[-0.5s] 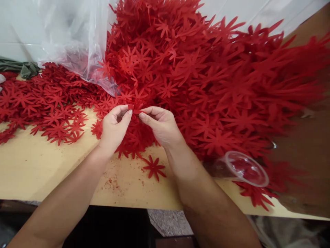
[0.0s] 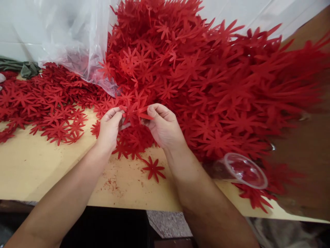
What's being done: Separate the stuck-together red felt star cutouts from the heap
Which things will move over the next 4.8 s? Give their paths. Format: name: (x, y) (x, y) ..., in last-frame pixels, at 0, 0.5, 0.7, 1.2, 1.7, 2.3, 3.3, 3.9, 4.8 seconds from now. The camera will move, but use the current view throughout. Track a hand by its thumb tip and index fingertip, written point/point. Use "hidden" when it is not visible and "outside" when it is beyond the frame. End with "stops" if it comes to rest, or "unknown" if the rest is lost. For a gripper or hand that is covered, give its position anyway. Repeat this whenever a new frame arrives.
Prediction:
stack of red felt star cutouts: (134, 110) (135, 114) (135, 113) (124, 114) (131, 118) (122, 108) (133, 114) (136, 118) (127, 109)
left hand: (125, 111)/(124, 111) (138, 116)/(135, 114) (126, 116)/(126, 114) (122, 117)/(126, 116) (137, 117)/(137, 121) (119, 104)/(116, 113) (133, 117)/(133, 117) (144, 118)/(139, 121) (121, 107)/(120, 109)
right hand: (148, 109)/(146, 114) (138, 111)/(144, 117) (145, 112)/(147, 113) (146, 109)/(149, 104) (140, 115)/(139, 115) (160, 103)/(165, 96) (138, 113)/(138, 113) (148, 104)/(153, 121) (138, 116)/(136, 117)

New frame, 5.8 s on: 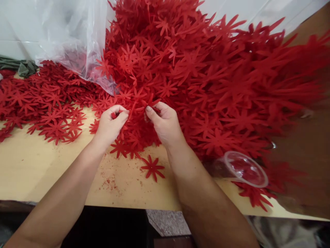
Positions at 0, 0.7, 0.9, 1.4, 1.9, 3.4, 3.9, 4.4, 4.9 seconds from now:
stack of red felt star cutouts: (129, 112) (136, 110) (132, 112) (114, 97) (132, 109) (125, 107) (126, 107) (126, 107) (128, 107)
left hand: (128, 113)/(126, 119) (137, 114)/(134, 113) (133, 111)/(130, 115) (114, 101)/(113, 105) (134, 112)/(131, 116) (125, 107)/(123, 112) (125, 108)/(123, 111) (126, 107)/(124, 112) (128, 108)/(125, 112)
right hand: (144, 108)/(144, 108) (139, 111)/(139, 121) (134, 115)/(134, 121) (150, 103)/(154, 108) (150, 103)/(156, 116) (133, 125)/(135, 127) (126, 137)/(130, 130) (129, 128)/(130, 126) (144, 107)/(147, 110)

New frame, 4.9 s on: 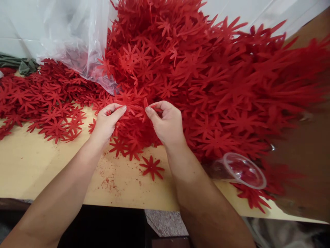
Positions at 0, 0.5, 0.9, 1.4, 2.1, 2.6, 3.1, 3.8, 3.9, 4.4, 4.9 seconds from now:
stack of red felt star cutouts: (129, 106) (130, 108) (135, 116) (139, 111) (128, 114) (133, 114) (133, 116) (129, 115) (130, 115) (132, 112) (136, 109)
left hand: (129, 107)/(126, 112) (131, 110)/(129, 114) (140, 118)/(137, 120) (141, 112)/(140, 113) (127, 108)/(131, 106) (131, 113)/(132, 102) (133, 116)/(130, 103) (130, 113)/(128, 105) (131, 114)/(128, 106) (131, 114)/(129, 110) (135, 111)/(133, 107)
right hand: (144, 107)/(147, 110) (151, 105)/(153, 100) (143, 106)/(146, 117) (142, 107)/(148, 120) (133, 113)/(129, 114) (137, 112)/(130, 112) (141, 110)/(140, 106) (152, 100)/(150, 112) (149, 104)/(150, 105) (131, 115)/(132, 118) (136, 109)/(143, 123)

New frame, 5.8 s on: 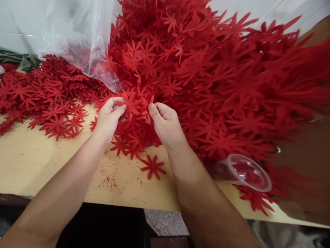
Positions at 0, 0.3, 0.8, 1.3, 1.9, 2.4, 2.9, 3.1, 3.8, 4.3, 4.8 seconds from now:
stack of red felt star cutouts: (131, 106) (130, 114) (137, 113) (127, 108) (136, 117) (127, 105) (134, 113) (136, 114) (135, 113) (125, 106) (137, 113)
left hand: (125, 107)/(122, 104) (125, 117)/(126, 112) (141, 109)/(135, 111) (132, 103)/(124, 106) (139, 109)/(137, 111) (126, 100)/(125, 103) (133, 107)/(135, 100) (133, 106)/(134, 99) (137, 109)/(132, 109) (123, 100)/(117, 103) (138, 112)/(135, 110)
right hand: (147, 104)/(149, 117) (137, 112)/(146, 113) (136, 113)/(147, 112) (157, 100)/(161, 104) (140, 109)/(145, 110) (169, 97)/(176, 94) (133, 114)/(134, 116) (139, 109)/(143, 119) (139, 109)/(140, 115) (145, 107)/(149, 98) (135, 111)/(139, 118)

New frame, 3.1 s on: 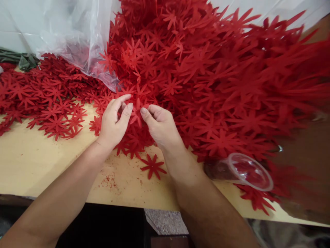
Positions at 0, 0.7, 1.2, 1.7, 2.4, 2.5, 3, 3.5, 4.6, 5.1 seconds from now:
stack of red felt star cutouts: (136, 113) (135, 113) (125, 106) (137, 112) (133, 112) (134, 112) (135, 111) (127, 106) (133, 116) (121, 101)
left hand: (132, 105)/(134, 98) (137, 108)/(132, 108) (123, 99)/(117, 102) (138, 111)/(135, 110) (134, 109)/(129, 107) (133, 108)/(128, 107) (137, 108)/(128, 107) (124, 103)/(118, 102) (137, 113)/(131, 116) (118, 100)/(111, 104)
right hand: (139, 108)/(143, 119) (139, 109)/(140, 114) (145, 106)/(149, 97) (134, 110)/(139, 117) (136, 113)/(137, 115) (137, 112)/(136, 115) (138, 111)/(145, 120) (141, 111)/(145, 115) (131, 121)/(141, 121) (153, 104)/(158, 108)

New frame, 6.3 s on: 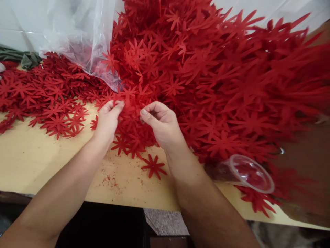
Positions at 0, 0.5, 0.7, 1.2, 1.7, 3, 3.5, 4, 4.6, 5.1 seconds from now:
stack of red felt star cutouts: (130, 108) (129, 107) (129, 108) (136, 112) (133, 109) (132, 112) (132, 112) (137, 110) (135, 116) (136, 113)
left hand: (123, 103)/(120, 106) (130, 106)/(128, 110) (132, 110)/(130, 113) (146, 117)/(140, 119) (139, 111)/(139, 114) (137, 112)/(134, 119) (137, 112)/(136, 118) (145, 112)/(139, 118) (143, 120)/(141, 119) (146, 116)/(143, 114)
right hand: (140, 110)/(145, 117) (148, 107)/(158, 108) (151, 104)/(162, 107) (144, 107)/(148, 111) (139, 110)/(143, 111) (141, 115)/(137, 114) (140, 115)/(139, 115) (140, 111)/(143, 114) (144, 107)/(146, 113) (143, 106)/(150, 119)

